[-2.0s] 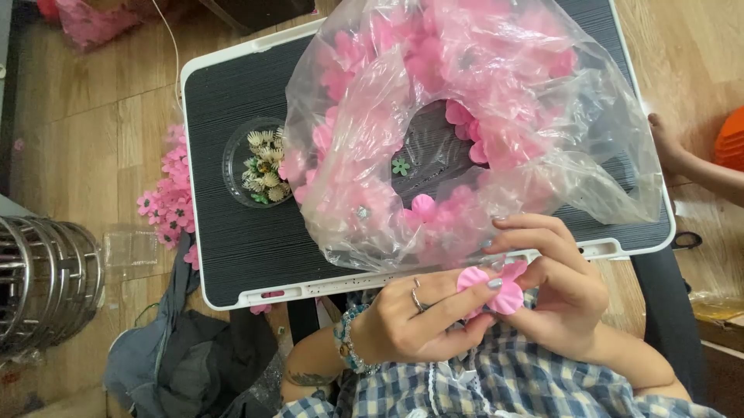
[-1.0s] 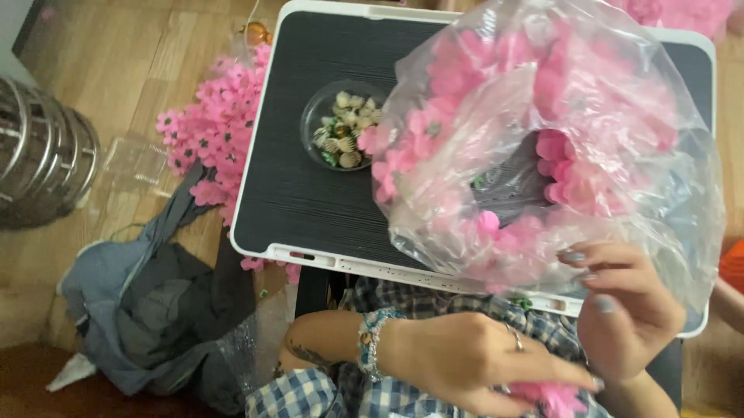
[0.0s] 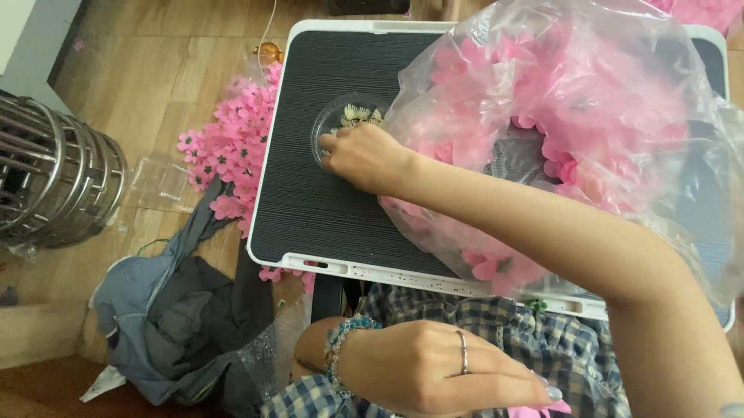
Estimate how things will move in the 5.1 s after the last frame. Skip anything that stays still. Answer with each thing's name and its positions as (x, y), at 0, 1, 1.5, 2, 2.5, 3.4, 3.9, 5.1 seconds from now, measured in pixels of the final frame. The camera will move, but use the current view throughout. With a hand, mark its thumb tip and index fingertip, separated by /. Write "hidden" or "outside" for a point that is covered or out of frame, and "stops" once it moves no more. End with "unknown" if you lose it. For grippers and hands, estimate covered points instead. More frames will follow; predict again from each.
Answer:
pink fabric flower: (539, 409) (498, 324) (471, 316) (463, 325) (522, 307) (556, 356) (550, 340) (561, 345)
green plastic calyx: hidden hidden hidden (350, 154) (546, 239) (538, 321) (543, 311) hidden
left hand: (500, 403)/(540, 392) (481, 344)/(487, 344) (453, 330)/(455, 326) (445, 347)/(434, 320) (508, 313)/(515, 304) (532, 353)/(537, 339) (543, 351)/(541, 316) (551, 345)/(566, 330)
right hand: (343, 162)/(338, 162) (342, 159)/(341, 157) (341, 164)/(340, 161) (357, 151)/(364, 145) (552, 263)/(572, 235) (572, 345)/(570, 339) (571, 331)/(556, 320) (571, 356)/(562, 355)

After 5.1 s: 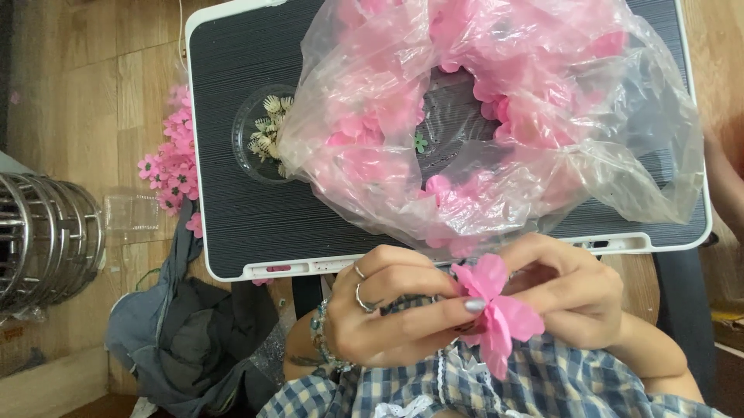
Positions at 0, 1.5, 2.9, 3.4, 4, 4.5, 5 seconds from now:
pink fabric flower: (493, 311) (491, 316) (483, 340) (486, 337) (500, 335) (509, 364) (512, 378)
left hand: (477, 316)/(476, 304) (482, 325)/(478, 306) (464, 333)/(465, 322) (463, 331)/(467, 317) (477, 338)/(475, 322) (471, 362)/(489, 360) (491, 397)/(488, 398)
right hand: (516, 315)/(503, 318) (500, 336)/(515, 308) (533, 328)/(540, 319) (533, 316)/(543, 311) (520, 358)/(529, 347) (549, 405)/(542, 381) (547, 396)/(535, 398)

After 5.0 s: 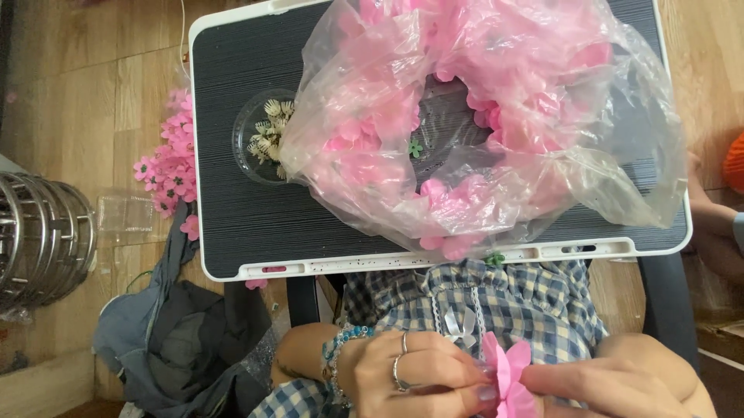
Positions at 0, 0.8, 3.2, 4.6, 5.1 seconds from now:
pink fabric flower: (507, 377) (509, 384) (528, 350) hidden (334, 297)
green plastic calyx: hidden hidden (528, 340) hidden (321, 290)
left hand: (487, 394)/(484, 395) (480, 400)/(474, 406) (342, 290)/(344, 272) unknown
right hand: (541, 396)/(530, 398) outside/(534, 401) (556, 347)/(555, 342) (553, 348)/(563, 323) (551, 343)/(558, 320)

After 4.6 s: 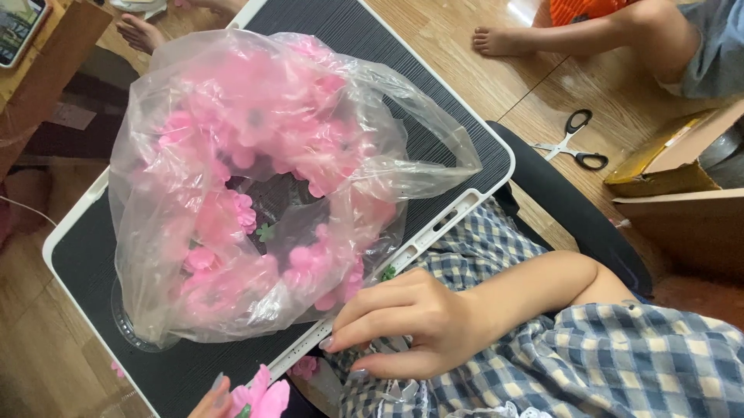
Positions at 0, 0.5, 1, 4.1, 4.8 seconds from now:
pink fabric flower: hidden (276, 392) (234, 399) hidden hidden
green plastic calyx: hidden (259, 396) (221, 399) hidden hidden
right hand: (356, 367)/(338, 350) (355, 363)/(337, 348) (373, 357)/(346, 337) outside (289, 289)/(273, 273)

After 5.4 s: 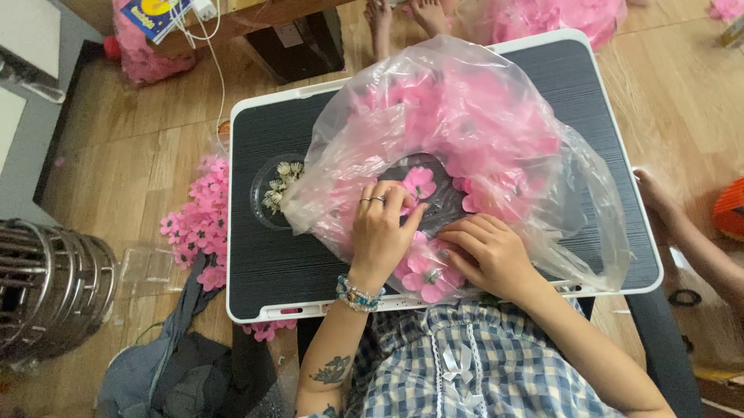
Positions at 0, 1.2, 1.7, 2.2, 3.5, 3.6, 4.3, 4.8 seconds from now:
pink fabric flower with green base: (416, 187) (439, 217) (466, 221) (470, 225) (456, 230) (458, 231) (483, 237) (478, 247)
left hand: (426, 208)/(409, 208) (449, 223)/(434, 208) (445, 237)/(457, 218) (455, 228)/(462, 221) (462, 244)/(452, 218) (463, 241)/(452, 217) (473, 284)/(464, 229) (474, 257)/(468, 241)
right hand: (446, 247)/(442, 238) (461, 245)/(462, 220) (470, 239)/(476, 214) (475, 243)/(471, 225) (471, 230)/(470, 220) (475, 232)/(479, 219) (498, 252)/(502, 228) (483, 249)/(471, 249)

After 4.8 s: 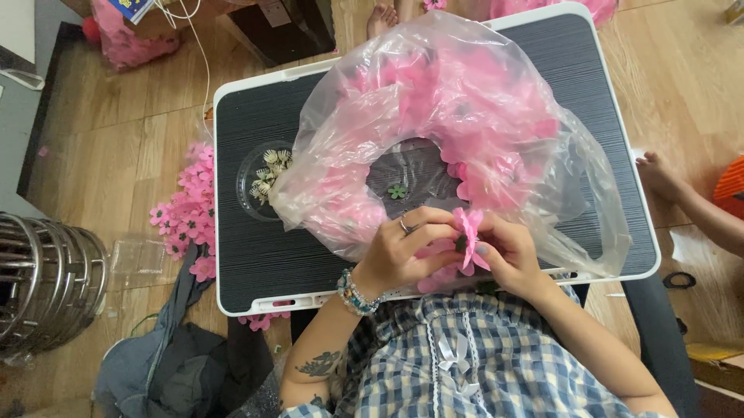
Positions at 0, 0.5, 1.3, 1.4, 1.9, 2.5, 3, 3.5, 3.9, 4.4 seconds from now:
pink fabric flower with green base: (470, 240) (469, 243) (460, 249) (453, 242) (457, 240) (462, 249) (459, 250) stops
left hand: (466, 250)/(460, 234) (466, 248)/(457, 229) (466, 267)/(446, 235) (445, 247)/(442, 231) (454, 249)/(451, 231) (460, 250)/(461, 239) (454, 252)/(452, 239) (451, 260)/(453, 246) (453, 261)/(449, 245) (454, 255)/(450, 241)
right hand: (475, 241)/(463, 241) (472, 241)/(463, 244) (474, 238)/(457, 249) (468, 236)/(459, 247) (475, 234)/(460, 241) (473, 248)/(470, 254) (477, 256)/(477, 251) stops

